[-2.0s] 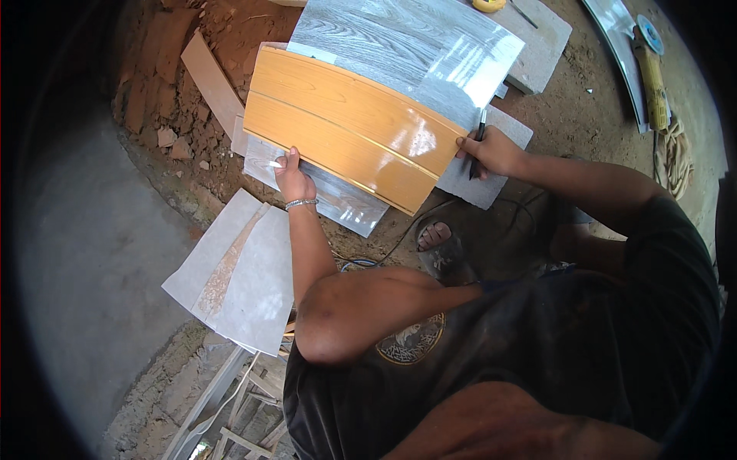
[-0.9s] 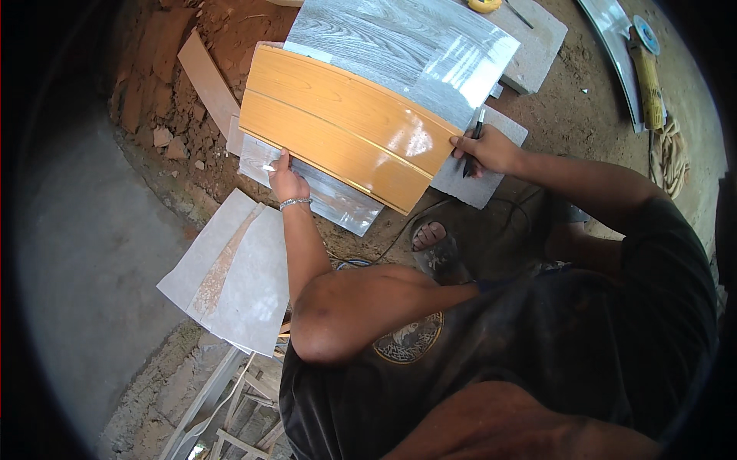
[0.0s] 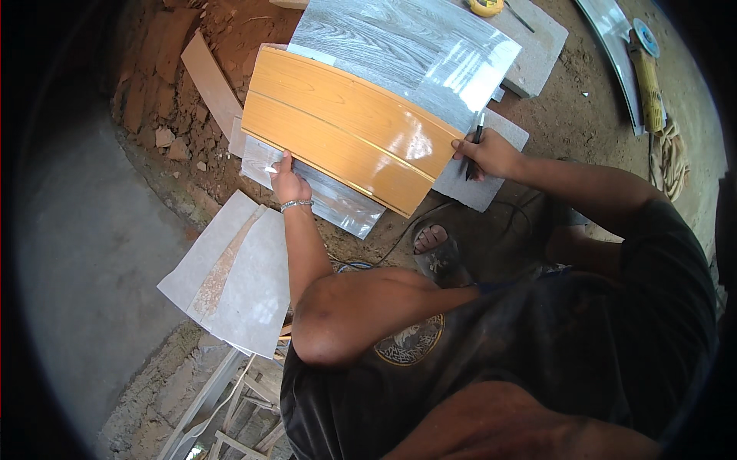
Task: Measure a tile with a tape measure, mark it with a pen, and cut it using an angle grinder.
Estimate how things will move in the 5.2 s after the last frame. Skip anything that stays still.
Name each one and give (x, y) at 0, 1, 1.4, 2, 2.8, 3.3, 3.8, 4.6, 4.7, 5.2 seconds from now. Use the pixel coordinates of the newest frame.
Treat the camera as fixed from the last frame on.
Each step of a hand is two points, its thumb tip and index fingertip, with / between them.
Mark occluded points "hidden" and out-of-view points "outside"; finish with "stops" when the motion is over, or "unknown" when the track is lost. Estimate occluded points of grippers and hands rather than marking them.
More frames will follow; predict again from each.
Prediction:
black pen: (474, 145) (474, 145) (474, 146) (474, 145) (475, 146) (450, 72) (309, 38) (402, 80) (441, 103) (509, 138)
white translucent pen cap: (271, 169) (271, 169) (271, 169) (272, 170) (333, 103) (358, 83) (366, 86) (362, 83) (358, 81) (353, 81)
left hand: (287, 151)/(282, 166) (285, 151)/(283, 163) (287, 151)/(282, 165) (286, 150)/(282, 165) (361, 122)/(317, 91) (379, 122)/(343, 93) (377, 123)/(353, 99) (376, 122)/(349, 95) (374, 121)/(347, 91) (371, 117)/(342, 88)
right hand: (455, 143)/(462, 161) (454, 142)/(464, 161) (454, 143)/(464, 161) (454, 143)/(463, 160) (456, 142)/(464, 161) (425, 80)/(428, 87) (298, 45)/(297, 40) (395, 88)/(393, 82) (433, 108)/(430, 101) (502, 142)/(494, 133)

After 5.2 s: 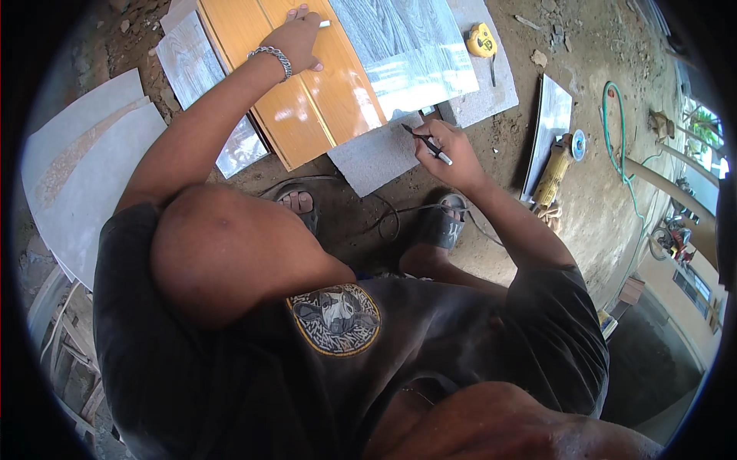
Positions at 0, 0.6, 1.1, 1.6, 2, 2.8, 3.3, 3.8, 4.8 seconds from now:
orange wood-grain panel: (294, 60) (282, 57) (282, 57) (284, 50) (286, 52) (123, 113) stops
large grey wood-pattern tile: (386, 37) (386, 37) (386, 37) (386, 37) (386, 37) (386, 37) (344, 30) (373, 13) (378, 20)
black pen: (427, 144) (410, 72) (390, 97) (372, 106) (371, 120) (397, 115) (451, 121) (467, 110) (439, 105)
white translucent pen cap: (325, 23) (346, 71) (348, 115) (334, 123) (339, 138) (394, 147) (450, 148) (474, 141) (422, 129)
left hand: (312, 62)/(311, 22) (349, 81)/(338, 75) (353, 124)/(331, 143) (240, 59)/(221, 75) (245, 59)/(242, 61) (199, 70)/(184, 74) (269, 87)/(265, 103) (297, 60)/(291, 79) outside
right hand: (420, 144)/(417, 133) (412, 57)/(400, 70) (379, 93)/(380, 100) (384, 86)/(373, 104) (380, 100)/(372, 117) (392, 92)/(387, 110) (444, 97)/(438, 114) (452, 84)/(445, 104) (444, 80)/(430, 94)

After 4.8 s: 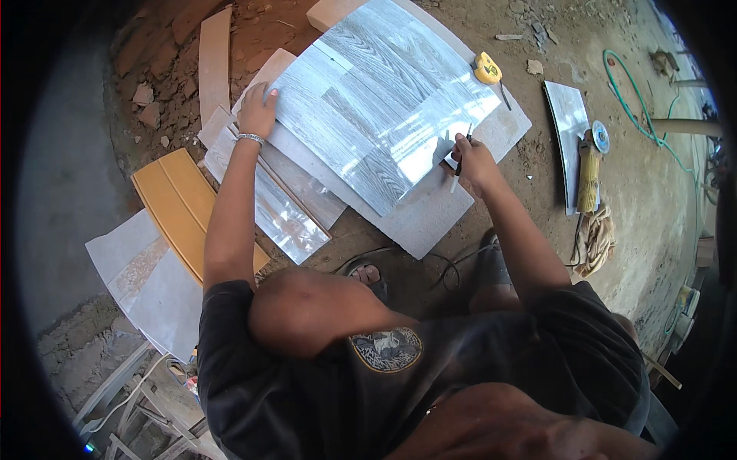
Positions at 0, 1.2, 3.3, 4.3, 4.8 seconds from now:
large grey wood-pattern tile: (382, 99) (377, 118) stops
black pen: (462, 158) (473, 177) hidden (620, 365) (491, 140)
white translucent pen cap: (454, 184) (502, 162) hidden (597, 338) (447, 92)
left hand: (276, 92)/(263, 84) (336, 164)/(324, 141) (348, 183)/(343, 161) stops
right hand: (457, 133)/(451, 150) (463, 171)/(455, 170) unknown

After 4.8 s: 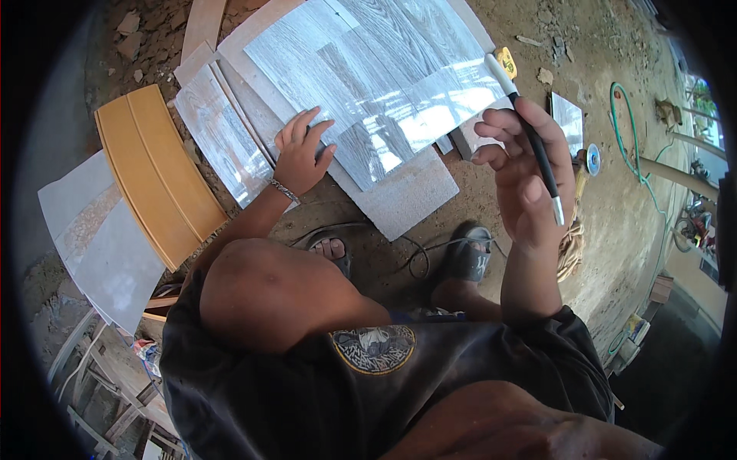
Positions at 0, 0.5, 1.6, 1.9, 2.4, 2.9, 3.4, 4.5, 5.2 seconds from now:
black pen: (533, 140) hidden hidden (612, 424) (654, 420) hidden hidden hidden hidden
yellow angle grinder: (582, 175) (582, 175) (582, 175) (582, 175) (582, 175) (582, 175) (572, 178) (544, 99) (350, 16)
left hand: (332, 146)/(331, 122) (333, 145)/(332, 121) (330, 146)/(330, 123) (329, 149)/(330, 126) (329, 149)/(329, 126) (327, 149)/(326, 126) (329, 155)/(323, 122) (346, 165)/(304, 94) (376, 96)/(343, 91)
right hand: (543, 168)/(530, 106) (629, 418)/(622, 425) (629, 426)/(626, 421) (595, 431)/(591, 419) (619, 419)/(641, 415) (613, 345)/(628, 254) (563, 177)/(582, 190) (536, 116)/(536, 106) (336, 31)/(338, 35)

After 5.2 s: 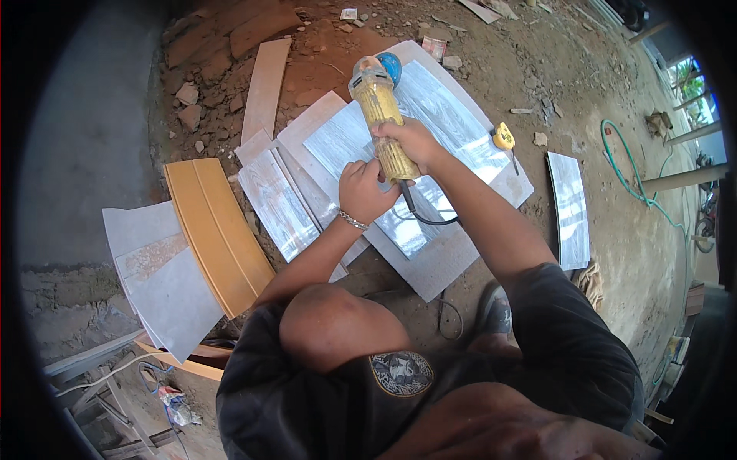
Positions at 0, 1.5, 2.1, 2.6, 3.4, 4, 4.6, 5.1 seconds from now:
yellow angle grinder: (382, 117) (358, 129) (355, 130) (355, 130) (355, 130) (355, 130) (360, 134) (364, 138)
left hand: (408, 182)/(384, 179) (357, 129)/(353, 131) (352, 131)/(353, 134) (355, 130)/(347, 137) (354, 129)/(347, 137) (353, 130)/(350, 137) (357, 135)/(354, 141) (362, 139)/(359, 145)
right hand: (376, 132)/(376, 134) (359, 151)/(371, 137) (357, 153)/(372, 139) (356, 151)/(372, 139) (356, 152)/(371, 140) (358, 153)/(374, 144) (363, 157)/(379, 149) (367, 161)/(382, 152)

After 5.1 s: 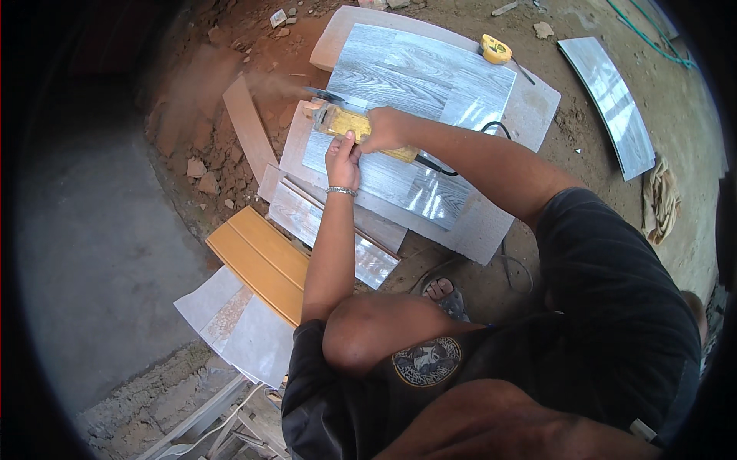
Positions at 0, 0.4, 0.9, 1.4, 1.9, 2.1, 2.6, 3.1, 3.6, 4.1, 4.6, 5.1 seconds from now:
yellow angle grinder: (355, 127) (360, 128) (365, 130) (372, 133) (378, 135) (381, 136) (389, 139) (397, 142) (404, 145) (412, 149) (421, 152) (427, 156)
left hand: (350, 131)/(351, 137) (355, 132)/(356, 138) (359, 136)/(361, 142) (365, 138)/(368, 146) (375, 139)/(370, 150) (380, 141)/(377, 146) (385, 144)/(386, 148) (395, 147)/(392, 155) (402, 151)/(400, 152) (412, 155)/(408, 161) (426, 190)/(420, 193) (427, 216)/(381, 177)
right hand: (363, 151)/(377, 131) (368, 155)/(383, 133) (376, 155)/(388, 135) (381, 159)/(395, 138) (389, 161)/(401, 141) (393, 162)/(404, 141) (403, 165)/(413, 145) (411, 169)/(420, 147) (418, 171)/(426, 150) (427, 175)/(433, 153) (432, 179)/(440, 156) (444, 183)/(446, 160)

